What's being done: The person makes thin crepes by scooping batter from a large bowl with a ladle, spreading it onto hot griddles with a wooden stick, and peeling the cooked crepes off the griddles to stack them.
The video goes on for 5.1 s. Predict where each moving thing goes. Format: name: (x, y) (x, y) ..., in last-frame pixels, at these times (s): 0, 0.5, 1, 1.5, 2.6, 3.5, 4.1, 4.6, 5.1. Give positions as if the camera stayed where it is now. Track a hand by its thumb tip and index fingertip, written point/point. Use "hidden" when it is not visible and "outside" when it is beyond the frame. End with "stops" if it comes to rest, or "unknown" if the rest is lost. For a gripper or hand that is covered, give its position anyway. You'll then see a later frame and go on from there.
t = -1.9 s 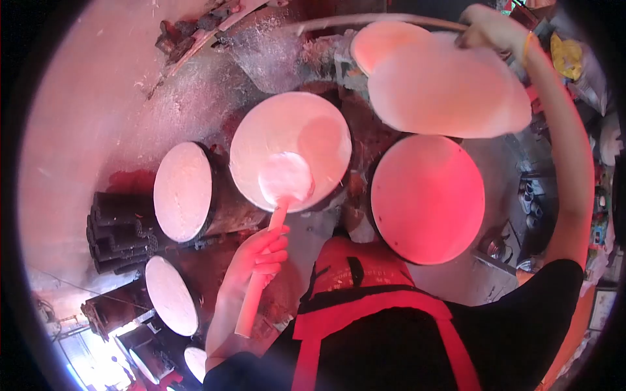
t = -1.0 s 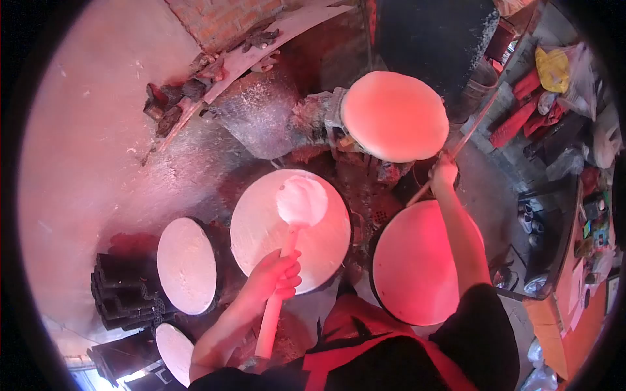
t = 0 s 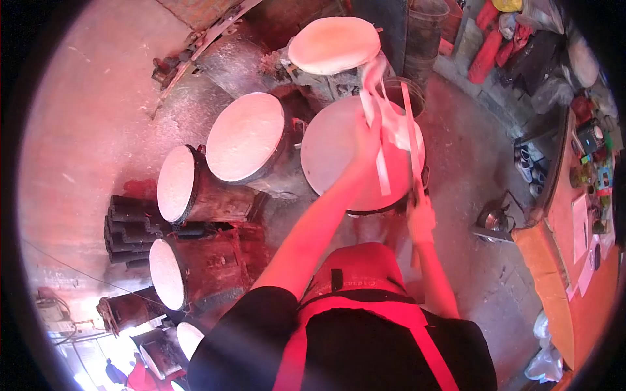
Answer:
ladle with white handle: (372, 119) (279, 197) (261, 255) (279, 272) (303, 291) (229, 294) (241, 294) (281, 280) (295, 269)
long wooden spreading stick: (415, 166) (385, 179) (384, 191) (401, 163) (375, 179) (283, 184) (315, 230) (345, 220) (390, 196)
left hand: (378, 112)/(373, 115) (283, 204)/(291, 200) (270, 258)/(279, 266) (285, 273)/(295, 270) (308, 290)/(318, 288) (234, 299)/(243, 301) (247, 300)/(255, 302) (287, 286)/(297, 288) (292, 273)/(303, 274)
right hand: (412, 198)/(420, 179) (376, 190)/(386, 182) (380, 194)/(387, 183) (405, 177)/(404, 167) (424, 197)/(414, 192) (282, 193)/(291, 183) (315, 235)/(320, 225) (362, 251)/(358, 238) (390, 209)/(388, 198)

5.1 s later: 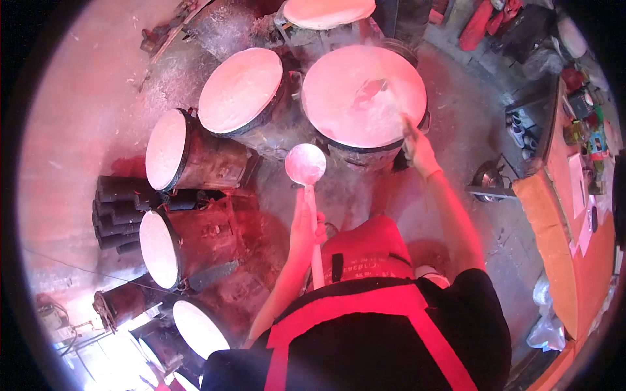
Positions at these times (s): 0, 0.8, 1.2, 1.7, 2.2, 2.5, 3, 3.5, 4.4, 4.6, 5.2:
ladle with white handle: (310, 198) (300, 204) (302, 168) (316, 141) (292, 204) (287, 215) (226, 224) (165, 189) (177, 90) (184, 78) (227, 58)
long wooden spreading stick: (404, 122) (380, 135) (377, 143) (400, 152) (406, 120) (387, 153) (254, 135) (194, 132) (371, 1) (371, 3) (265, 65)
thin round crepe: (240, 90) (240, 90) (240, 90) (240, 90) (240, 90) (240, 90) (240, 90) (233, 90) (326, 5) stops
left hand: (307, 203)/(319, 204) (307, 216)/(307, 219) (308, 175)/(307, 181) (319, 139)/(324, 141) (298, 205)/(301, 208) (289, 218)/(290, 221) (230, 223)/(231, 226) (168, 189)/(168, 193) (176, 93)/(182, 90) (184, 81)/(190, 80) (226, 66)/(224, 63)
right hand: (405, 133)/(400, 125) (386, 146)/(387, 139) (401, 188)/(401, 175) (403, 163)/(401, 153) (418, 148)/(419, 136) (420, 199)/(419, 182) (290, 158)/(290, 148) (217, 116)/(216, 112) (357, 3)/(358, 8) (364, 2)/(365, 7) (269, 102)/(270, 83)

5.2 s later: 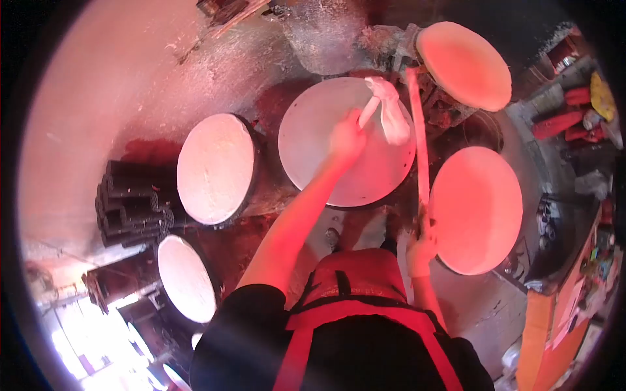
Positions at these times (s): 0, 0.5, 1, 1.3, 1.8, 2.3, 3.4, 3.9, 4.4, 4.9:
ladle with white handle: (368, 112) (280, 152) (248, 242) (261, 259) (285, 277) (309, 297) (253, 311) (237, 329) (257, 326) (292, 319)
long wooden spreading stick: (423, 161) (386, 179) (381, 178) (341, 172) (364, 172) (371, 160) (334, 215) (292, 222) (302, 244) (366, 227)
left hand: (363, 126)/(361, 117) (282, 163)/(283, 148) (252, 242)/(265, 256) (270, 259)/(278, 266) (291, 277)/(303, 277) (315, 297)/(327, 295) (260, 316)/(270, 319) (245, 333)/(253, 336) (265, 331)/(275, 334) (302, 323)/(312, 325)
right hand: (413, 220)/(427, 201) (375, 215)/(384, 201) (375, 202)/(381, 188) (347, 184)/(346, 168) (382, 186)/(373, 172) (417, 170)/(401, 164) (338, 246)/(325, 239) (286, 233)/(291, 221) (307, 259)/(307, 243) (378, 255)/(377, 240)

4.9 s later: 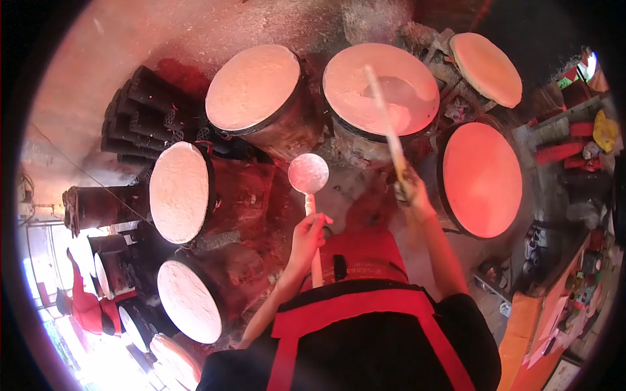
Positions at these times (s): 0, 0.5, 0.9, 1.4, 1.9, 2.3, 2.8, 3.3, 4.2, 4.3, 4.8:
ladle with white handle: (310, 207) (354, 196) (346, 185) (313, 188) (312, 186) (317, 176) (356, 119) (322, 139) (197, 304) (196, 307) (202, 324)
long wooden spreading stick: (394, 147) (431, 140) (424, 128) (409, 129) (411, 136) (402, 137) (371, 158) (372, 149) (149, 158) (143, 164) (133, 195)
left hand: (321, 214)/(330, 221) (367, 202)/(375, 208) (355, 192)/(365, 197) (317, 194)/(322, 197) (317, 192)/(317, 198) (320, 180)/(322, 184) (359, 117)/(355, 120) (327, 136)/(328, 139) (199, 300)/(200, 298) (198, 304)/(198, 300) (204, 324)/(202, 318)
right hand: (401, 175)/(401, 163) (437, 154)/(432, 156) (423, 120)/(419, 118) (402, 137)/(406, 130) (408, 142)/(415, 131) (405, 142)/(406, 132) (371, 173)/(372, 162) (392, 176)/(393, 158) (169, 148)/(173, 144) (160, 146)/(163, 143) (140, 167)/(136, 168)

